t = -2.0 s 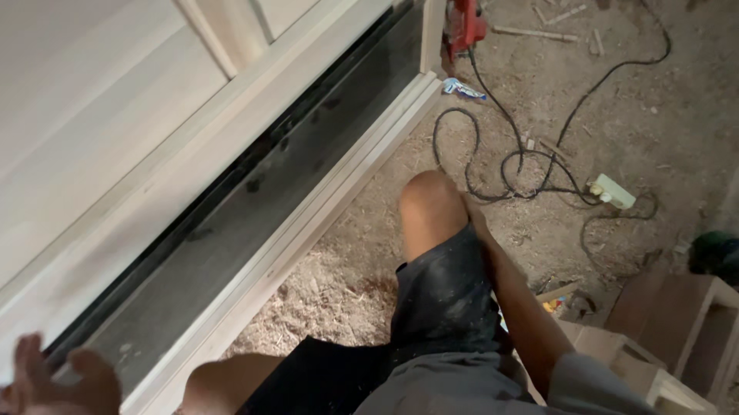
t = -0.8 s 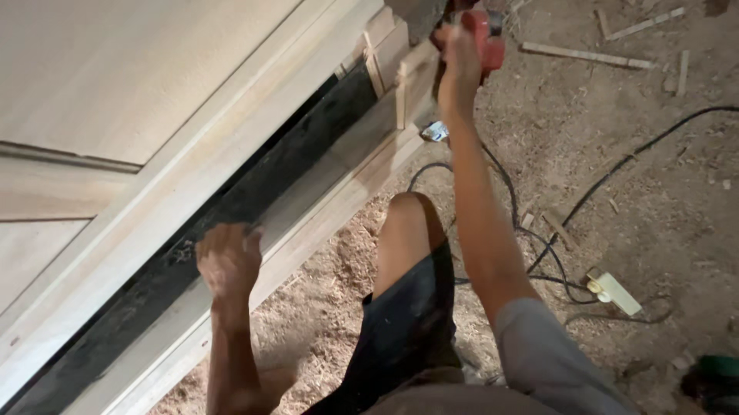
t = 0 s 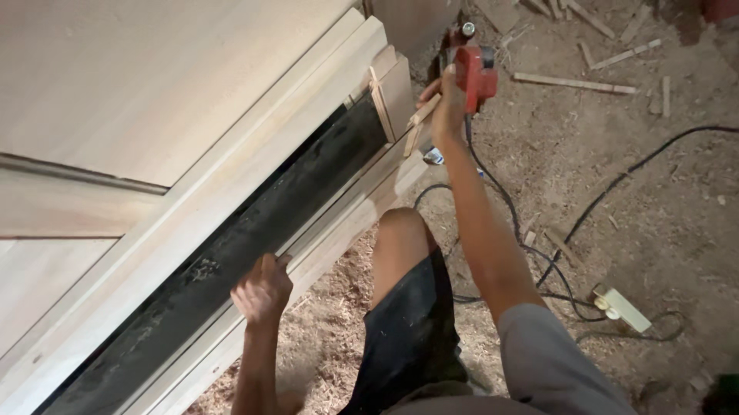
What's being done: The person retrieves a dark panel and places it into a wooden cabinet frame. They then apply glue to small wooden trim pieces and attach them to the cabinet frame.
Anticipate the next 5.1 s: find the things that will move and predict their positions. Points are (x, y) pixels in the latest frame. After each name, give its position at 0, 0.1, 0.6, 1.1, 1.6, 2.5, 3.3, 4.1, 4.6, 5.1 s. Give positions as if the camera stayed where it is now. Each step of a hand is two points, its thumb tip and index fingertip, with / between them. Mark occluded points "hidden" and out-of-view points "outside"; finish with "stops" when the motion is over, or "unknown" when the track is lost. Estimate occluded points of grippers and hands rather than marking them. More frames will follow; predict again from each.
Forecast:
dark glass panel: (248, 288) (248, 282) (222, 300) (221, 308) (204, 302) (215, 274) stops
short wooden piece with tenons: (421, 121) (420, 118) (423, 104) (453, 38) (251, 303) outside outside outside outside outside
blue and white glue tube: (434, 157) (434, 157) (434, 157) (434, 157) (434, 157) hidden hidden (253, 400) (257, 393) (253, 374)
left hand: (284, 251)/(274, 271) (282, 251)/(272, 268) (260, 247)/(250, 247) (248, 240)/(245, 245) (322, 291)/(310, 270) outside outside outside outside outside
right hand: (452, 58)/(426, 92) (451, 53)/(426, 86) (487, 10)/(458, 14) outside (268, 288)/(260, 283) unknown

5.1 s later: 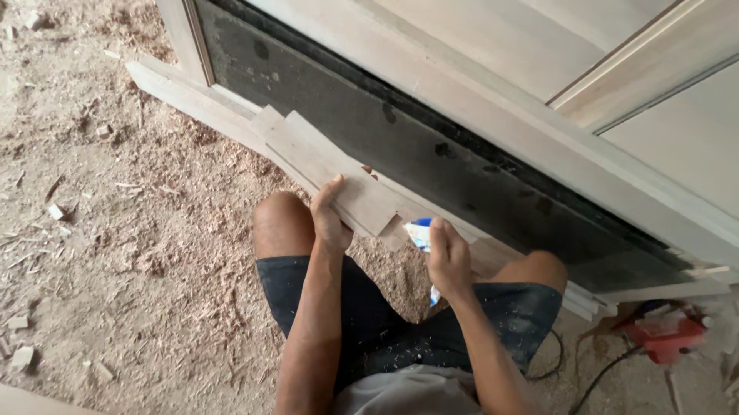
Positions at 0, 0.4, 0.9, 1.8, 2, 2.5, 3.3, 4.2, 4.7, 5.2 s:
short wooden piece with tenons: (329, 175) (327, 185) (331, 189) (333, 189) (331, 189) (331, 191) (322, 198) (360, 218) stops
blue and white glue tube: (425, 244) (416, 237) (410, 237) (412, 236) (410, 238) (415, 232) (397, 250) (422, 239) (422, 241) (415, 237)
left hand: (339, 180)/(359, 167) (336, 188)/(355, 181) (342, 190)/(358, 186) (344, 192)/(357, 185) (343, 192)/(357, 186) (341, 191)/(350, 182) (332, 195)/(341, 186) (346, 203)/(376, 200) (345, 204)/(374, 200) (343, 210)/(367, 205)
right hand: (434, 222)/(423, 231) (413, 225)/(419, 229) (409, 226)/(416, 233) (408, 224)/(416, 233) (405, 227)/(413, 237) (412, 221)/(416, 231) (394, 238)/(400, 247) (419, 229)/(427, 245) (418, 230)/(428, 249) (410, 225)/(416, 239)

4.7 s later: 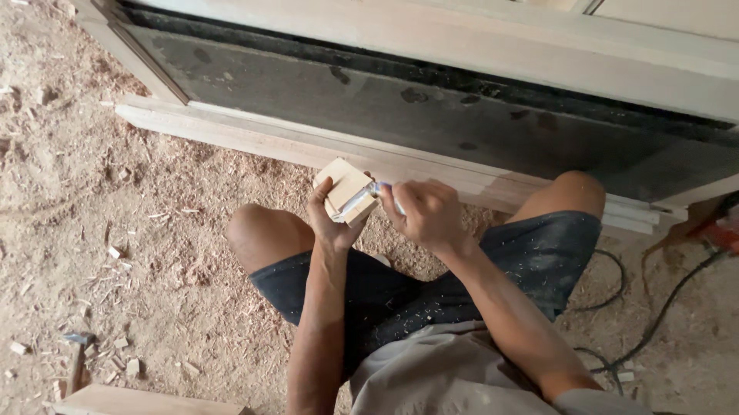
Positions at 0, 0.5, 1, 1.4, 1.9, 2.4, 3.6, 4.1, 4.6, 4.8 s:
short wooden piece with tenons: (346, 191) (351, 193) (354, 187) (360, 184) (363, 184) (361, 187) (382, 182) (390, 176) (388, 174) (395, 175)
blue and white glue tube: (393, 198) (387, 196) (378, 203) (377, 206) (393, 214) (409, 183) (410, 165) (412, 185) (407, 195) (426, 159)
left hand: (327, 179)/(355, 167) (331, 185)/(351, 173) (333, 188)/(353, 170) (337, 185)/(356, 168) (338, 180)/(357, 163) (334, 180)/(355, 162) (389, 192)/(373, 151) (400, 186)/(377, 148) (396, 187)/(376, 145) (395, 190)/(379, 146)
right hand: (383, 189)/(400, 205) (377, 185)/(390, 197) (375, 188)/(380, 195) (378, 192)/(383, 200) (394, 200)/(401, 210) (403, 176)/(405, 183) (395, 152)/(412, 160) (399, 170)/(410, 181) (402, 173)/(411, 184) (414, 150)/(425, 163)

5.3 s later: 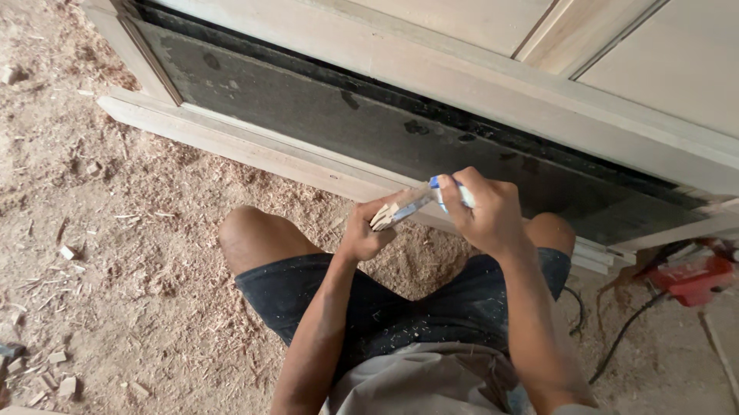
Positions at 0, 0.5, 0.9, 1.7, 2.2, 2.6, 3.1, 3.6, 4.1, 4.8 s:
short wooden piece with tenons: (398, 209) (405, 218) (407, 221) (410, 246) (412, 254) (388, 223) (327, 186) (408, 174) (620, 218) (594, 267)
blue and white glue tube: (454, 193) (459, 208) (465, 205) (447, 248) (439, 256) (515, 219) (508, 240) (658, 255) (640, 339) (662, 326)
left hand: (389, 230)/(404, 191) (393, 242)/(414, 210) (395, 237)/(414, 206) (407, 254)/(430, 227) (406, 265)/(432, 234) (392, 243)/(405, 204) (308, 179)/(314, 155) (397, 171)/(404, 158) (614, 233)/(609, 215) (588, 275)/(586, 256)
right hand: (442, 180)/(452, 186) (441, 202)/(462, 205) (448, 202)/(466, 207) (437, 254)/(454, 245) (443, 265)/(455, 254) (505, 216)/(510, 214) (523, 216)/(513, 227) (709, 256)/(683, 252) (685, 355)/(667, 348) (692, 322)/(678, 324)

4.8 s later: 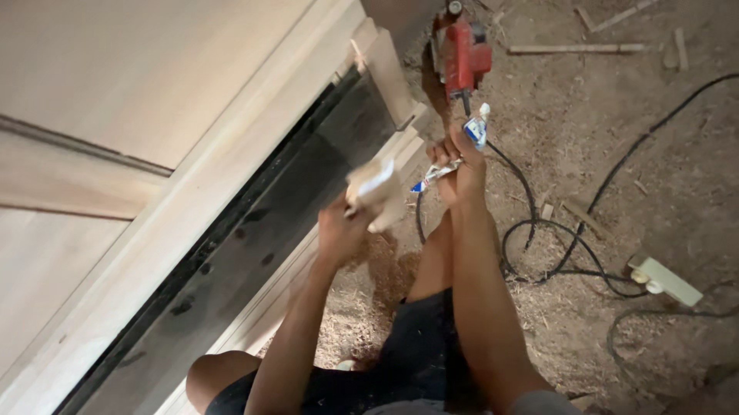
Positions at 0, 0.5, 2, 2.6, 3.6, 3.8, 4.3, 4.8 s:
dark glass panel: (242, 248) (242, 248) (242, 248) (276, 276) stops
short wooden piece with tenons: (376, 194) (298, 265) (424, 39) (420, 44) (400, 80) (402, 80) (407, 87) (407, 85)
blue and white glue tube: (455, 156) (452, 199) (463, 56) (448, 57) (428, 91) (432, 84) stops
left hand: (378, 208)/(367, 192) (325, 276)/(325, 257) (350, 139)/(326, 123) (328, 133)/(319, 133) (341, 142)/(341, 144) (342, 144)/(343, 147) stops
right hand: (458, 131)/(460, 139) (452, 151)/(450, 191) (457, 42)/(444, 32) (441, 33)/(426, 29) (418, 68)/(408, 69) (422, 64)/(408, 61) (428, 58)/(410, 61) (428, 60)/(411, 65)

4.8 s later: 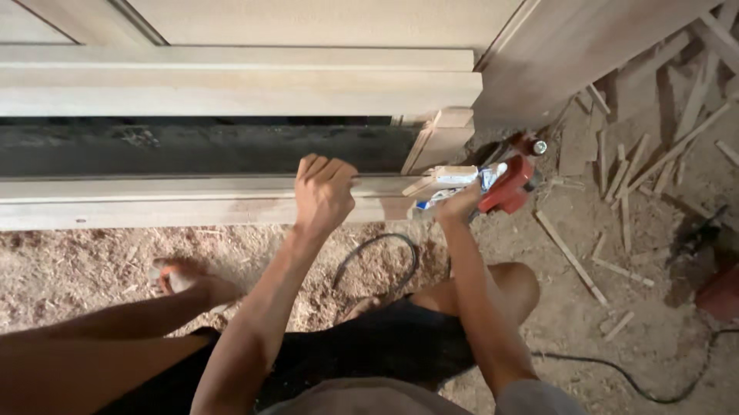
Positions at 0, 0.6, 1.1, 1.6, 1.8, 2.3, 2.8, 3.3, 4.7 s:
dark glass panel: (208, 181) (215, 189) (208, 191) (199, 178) (189, 176) (179, 166) (126, 185) stops
short wooden piece with tenons: (441, 138) (441, 138) (441, 138) (487, 136) (494, 130) (546, 141) (392, 185) (124, 235) (80, 241)
blue and white glue tube: (464, 188) (464, 194) (503, 153) (524, 146) (520, 149) (592, 157) (462, 164) (310, 201) (225, 253)
left hand: (353, 176)/(353, 180) (348, 186)/(352, 191) (354, 189)/(352, 193) (352, 178)/(347, 179) (350, 161)/(347, 156) (345, 160)/(344, 130) (383, 224)/(379, 189) (116, 216)/(177, 178) (83, 228)/(117, 198)
right hand: (482, 166)/(467, 154) (479, 169)/(465, 161) (481, 138)/(490, 125) (500, 128)/(526, 115) (514, 121)/(529, 115) (585, 129)/(612, 127) (430, 175)/(458, 136) (306, 199)/(301, 196) (218, 245)/(242, 251)

